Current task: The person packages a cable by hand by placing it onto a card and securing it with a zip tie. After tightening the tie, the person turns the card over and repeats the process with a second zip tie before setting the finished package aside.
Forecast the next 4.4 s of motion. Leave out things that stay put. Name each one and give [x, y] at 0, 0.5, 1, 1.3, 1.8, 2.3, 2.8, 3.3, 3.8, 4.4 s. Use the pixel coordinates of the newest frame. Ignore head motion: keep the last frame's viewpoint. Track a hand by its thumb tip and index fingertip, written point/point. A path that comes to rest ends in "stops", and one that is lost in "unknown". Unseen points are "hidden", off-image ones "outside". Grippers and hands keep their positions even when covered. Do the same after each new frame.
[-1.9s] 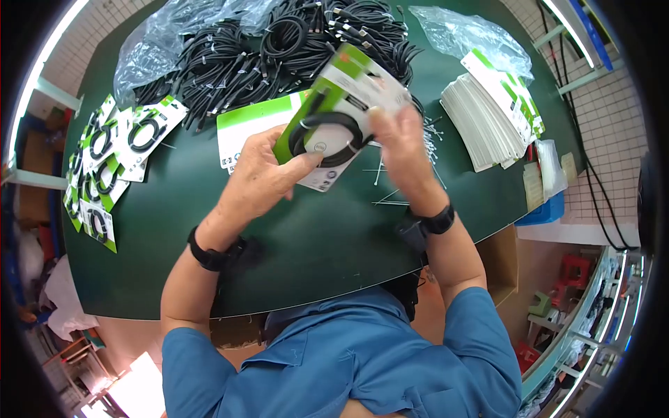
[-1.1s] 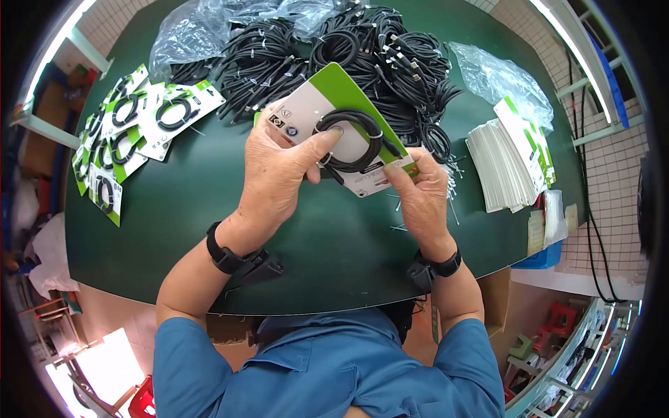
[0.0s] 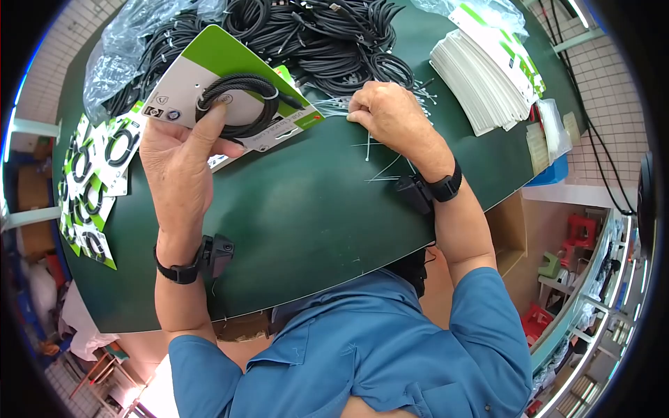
green and white packaging card: [228, 91] [223, 95] [241, 99] [247, 105] [255, 105] [269, 105] [272, 108] [262, 108] [262, 110] [269, 116]
white zip tie: hidden hidden hidden hidden [354, 95] [391, 71] [370, 96] [368, 174] [359, 171] [350, 183]
left hand: [220, 110]/[212, 83] [221, 122]/[210, 94] [226, 121]/[228, 91] [254, 122]/[242, 91] [274, 128]/[253, 105] [283, 132]/[271, 119] [287, 137]/[278, 129] [278, 145]/[267, 138] [279, 147]/[269, 141] [293, 160]/[277, 153]
right hand: [355, 113]/[360, 109] [354, 111]/[360, 109] [347, 118]/[354, 112] [349, 113]/[351, 109] [354, 96]/[354, 93] [398, 52]/[399, 50] [367, 77]/[357, 67] [327, 166]/[324, 153] [315, 170]/[312, 157] [314, 166]/[305, 160]

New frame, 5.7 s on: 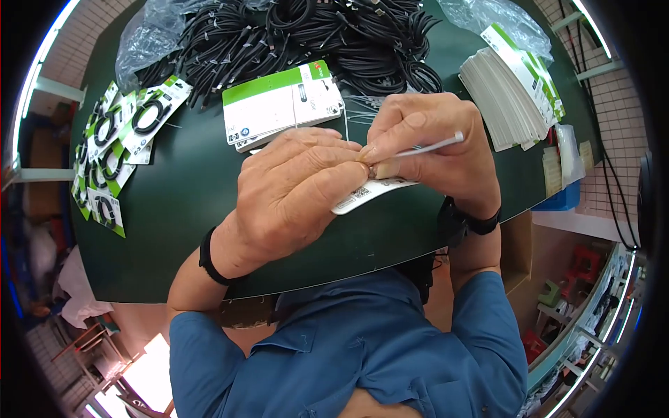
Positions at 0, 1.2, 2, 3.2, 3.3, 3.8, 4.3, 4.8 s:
green and white packaging card: [355, 188] [326, 142] [311, 104] [321, 120] [319, 120] [341, 135] [337, 138] [335, 137]
coiled black cable: hidden [328, 148] [326, 117] [331, 127] [331, 127] [340, 148] stops
white zip tie: [418, 150] [305, 62] [324, 143] [349, 163] [347, 166] [356, 98] [360, 108] [344, 132]
left hand: [362, 182]/[362, 168] [310, 110]/[317, 93] [306, 110]/[298, 71] [312, 115]/[307, 79] [313, 115]/[308, 79] [336, 134]/[332, 104] stops
right hand: [376, 168]/[367, 146] [340, 129]/[343, 124] [331, 183]/[339, 182] [331, 149]/[328, 143] [335, 149]/[326, 142] [342, 129]/[353, 110] [354, 130]/[343, 119] [354, 141]/[346, 136]

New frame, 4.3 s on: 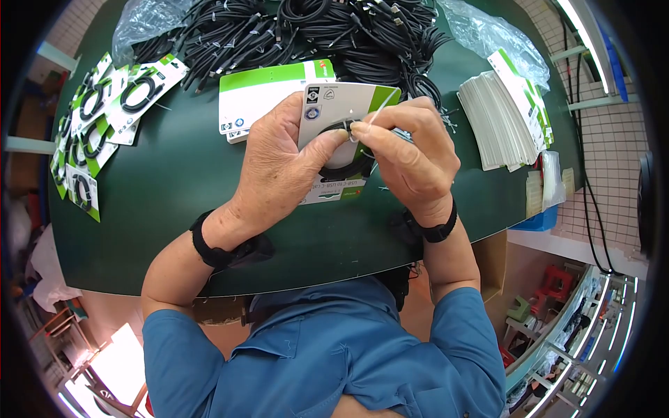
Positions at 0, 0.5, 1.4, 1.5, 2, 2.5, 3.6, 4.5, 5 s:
green and white packaging card: [343, 141] [341, 140] [341, 139] [341, 139] [343, 139] [339, 141] [337, 158] [334, 166] [333, 134]
coiled black cable: [343, 152] [341, 150] [341, 148] [341, 148] [342, 150] [335, 153] [340, 172] [332, 180] [334, 146]
white zip tie: [374, 115] [354, 136] [354, 133] [354, 133] [355, 135] [351, 130] [366, 160] [352, 153] hidden
left hand: [343, 134]/[341, 103] [342, 133]/[340, 102] [341, 133]/[337, 99] [341, 133]/[338, 99] [343, 133]/[339, 104] [343, 139]/[338, 107] [358, 162]/[356, 122] [354, 169]/[349, 137] [328, 119]/[312, 93]
right hand: [363, 135]/[357, 123] [361, 147]/[359, 141] [361, 141]/[360, 134] [361, 140]/[359, 134] [360, 134]/[359, 127] [363, 129]/[361, 120] [379, 122]/[369, 126] [357, 120]/[371, 123] [408, 93]/[410, 98]

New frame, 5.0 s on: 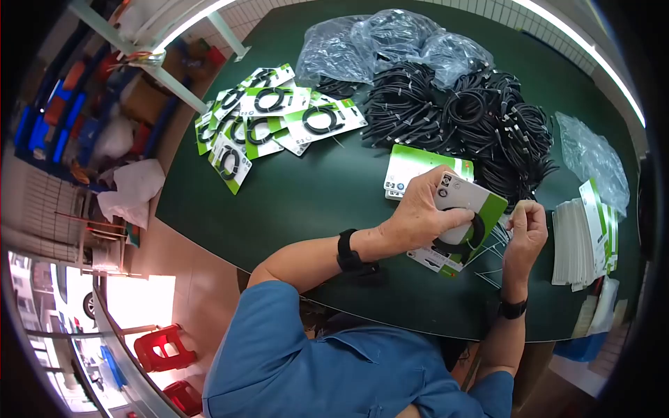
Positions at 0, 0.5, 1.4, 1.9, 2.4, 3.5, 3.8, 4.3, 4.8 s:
green and white packaging card: [460, 222] [277, 66] [328, 118] stops
coiled black cable: [458, 230] [261, 57] [323, 119] stops
coiled black cable: hidden hidden hidden hidden hidden [411, 112] [411, 112] [408, 97] [436, 88]
left hand: [470, 214]/[465, 193] [250, 48]/[255, 49] [457, 211]/[464, 201] [456, 220]/[463, 210] [469, 217]/[475, 210] [413, 127]/[405, 111] [418, 125]/[411, 108] [398, 113]/[397, 107] [421, 67]/[427, 62]
right hand: [517, 208]/[517, 213] [498, 215]/[500, 219] [526, 229]/[524, 232] [523, 271]/[522, 273] [502, 280]/[505, 277] [492, 198]/[490, 196] [492, 198]/[488, 196] [490, 200]/[487, 198] [483, 203]/[479, 201]

